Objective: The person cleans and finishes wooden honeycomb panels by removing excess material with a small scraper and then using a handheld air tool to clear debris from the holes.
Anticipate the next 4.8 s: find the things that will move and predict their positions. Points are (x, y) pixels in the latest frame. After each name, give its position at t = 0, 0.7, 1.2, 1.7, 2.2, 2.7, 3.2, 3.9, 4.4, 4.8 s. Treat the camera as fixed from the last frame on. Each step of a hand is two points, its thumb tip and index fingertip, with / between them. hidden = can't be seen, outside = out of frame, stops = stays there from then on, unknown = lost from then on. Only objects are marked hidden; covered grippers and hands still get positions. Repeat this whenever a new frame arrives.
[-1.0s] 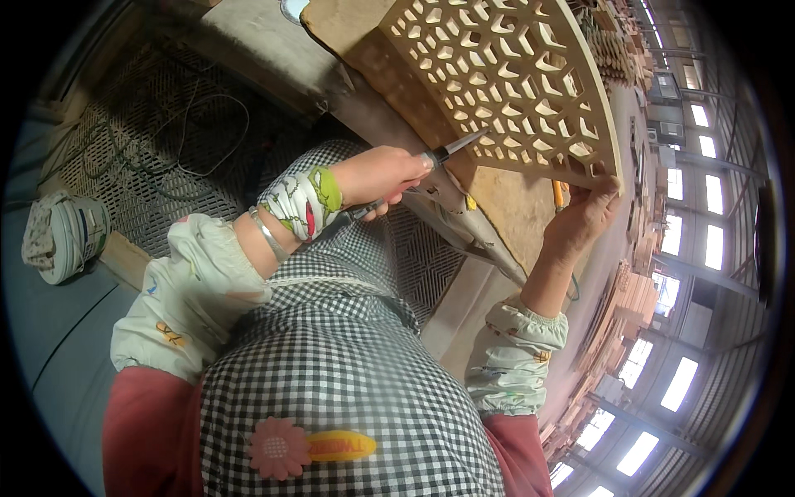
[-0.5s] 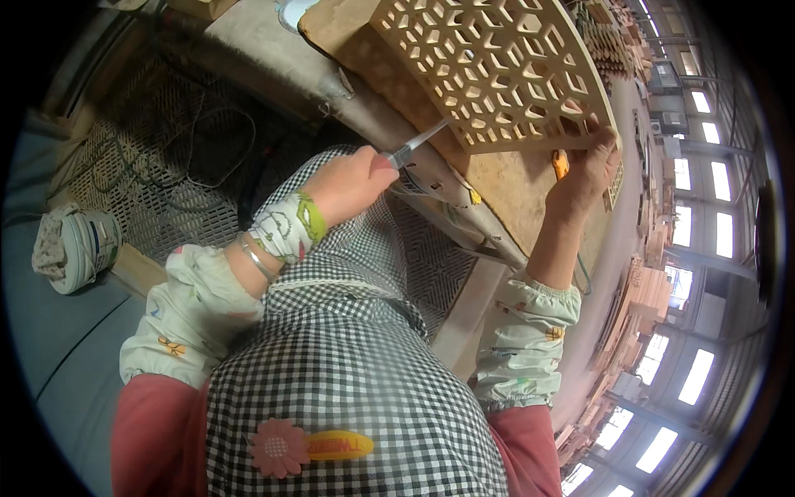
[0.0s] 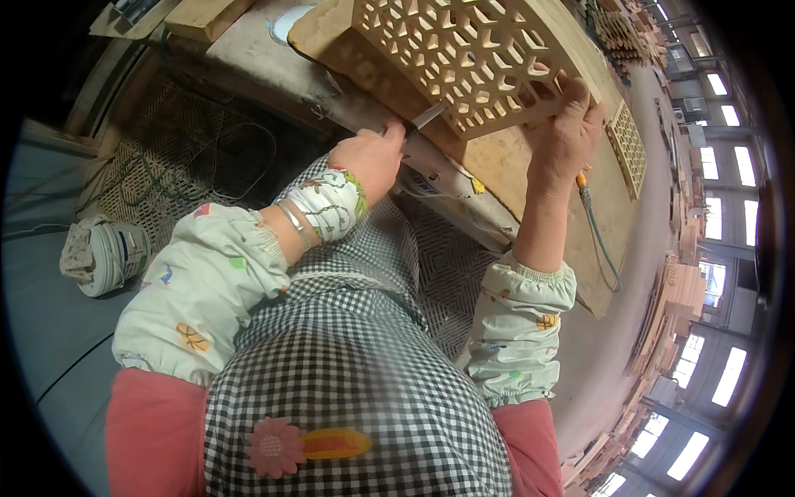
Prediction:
wooden honeycomb panel: (475, 50) (474, 48) (473, 48) (474, 41) (469, 40) (465, 41) (468, 42) (463, 32) stops
small scraper with red and black handle: (407, 129) (405, 129) (390, 158) (416, 138) (424, 136) (421, 140) (430, 137) (420, 145) (430, 131) (425, 139)
left hand: (397, 154)/(388, 128) (397, 150)/(389, 130) (384, 172)/(360, 173) (403, 155)/(384, 156) (417, 151)/(403, 150) (412, 153)/(395, 159) (427, 158)/(402, 153) (403, 169)/(378, 168) (413, 148)/(394, 159) (412, 154)/(393, 164)
right hand: (581, 82)/(563, 76) (570, 80)/(561, 75) (577, 84)/(561, 79) (557, 81)/(553, 68) (574, 86)/(562, 75) (568, 88)/(560, 78) (573, 81)/(559, 70) (562, 85)/(552, 73) (569, 91)/(556, 77) (569, 97)/(553, 85)

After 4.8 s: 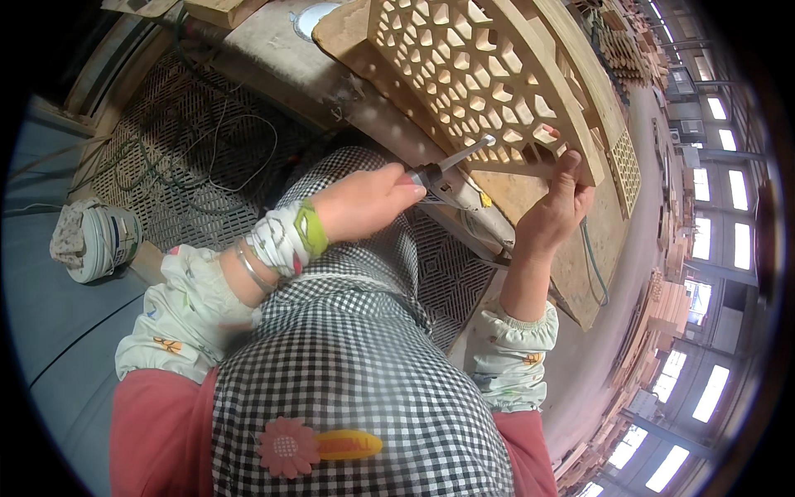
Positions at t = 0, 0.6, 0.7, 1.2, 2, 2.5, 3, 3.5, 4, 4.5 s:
small scraper with red and black handle: (431, 174) (445, 168) (445, 167) (441, 166) (447, 171) (421, 197) (442, 186) (459, 182) stops
left hand: (418, 189)/(398, 192) (434, 186)/(413, 182) (436, 182)/(415, 193) (424, 176)/(406, 201) (439, 197)/(415, 184) (399, 232)/(375, 218) (422, 218)/(394, 207) (444, 221)/(413, 204) (435, 200)/(411, 208) (435, 215)/(406, 204)
right hand: (570, 154)/(557, 137) (572, 150)/(559, 130) (574, 152)/(560, 132) (573, 160)/(564, 143) (577, 162)/(568, 147) (574, 165)/(569, 154) (560, 174)/(551, 161) (553, 169)/(553, 159) (573, 173)/(567, 155) (572, 174)/(568, 157)

